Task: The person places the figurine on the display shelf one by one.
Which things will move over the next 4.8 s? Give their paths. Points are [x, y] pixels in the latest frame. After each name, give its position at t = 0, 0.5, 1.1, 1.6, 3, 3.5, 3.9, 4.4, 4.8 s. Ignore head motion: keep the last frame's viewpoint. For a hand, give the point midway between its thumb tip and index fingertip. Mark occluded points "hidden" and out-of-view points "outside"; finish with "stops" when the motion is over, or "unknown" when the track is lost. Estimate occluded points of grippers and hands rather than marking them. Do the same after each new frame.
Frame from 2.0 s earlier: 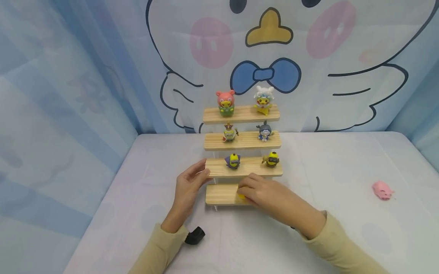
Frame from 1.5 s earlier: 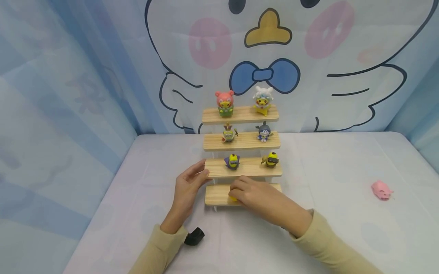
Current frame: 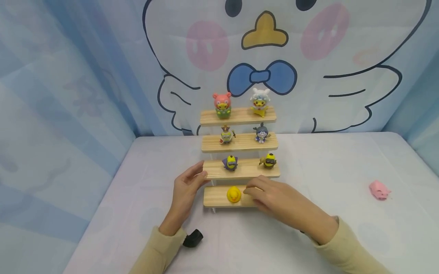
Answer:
right hand: [250, 196] [268, 193] [283, 191] [299, 190] [346, 189] [361, 189] [372, 190] [378, 193] [378, 192]

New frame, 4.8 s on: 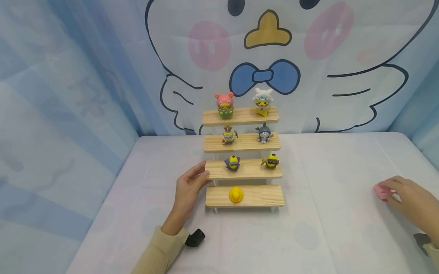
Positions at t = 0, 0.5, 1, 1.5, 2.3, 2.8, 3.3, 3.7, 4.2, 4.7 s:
pink pig figurine: [382, 192] [382, 191] [382, 191] [382, 188] [368, 182] [354, 181] [340, 180] [331, 179] [319, 180] [309, 181]
right hand: [382, 193] [381, 193] [381, 193] [381, 192] [365, 186] [351, 185] [340, 184] [329, 184] [319, 187] [310, 189]

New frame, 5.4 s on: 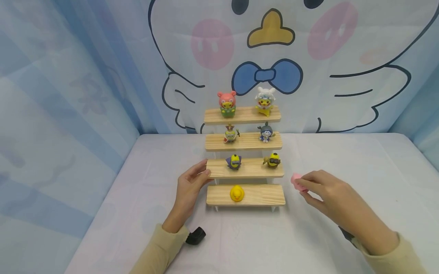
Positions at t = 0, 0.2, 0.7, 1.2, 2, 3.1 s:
pink pig figurine: [298, 182] [295, 183] [286, 183] [279, 186] [270, 191] hidden
right hand: [299, 191] [296, 191] [289, 192] [279, 194] [270, 198] unknown

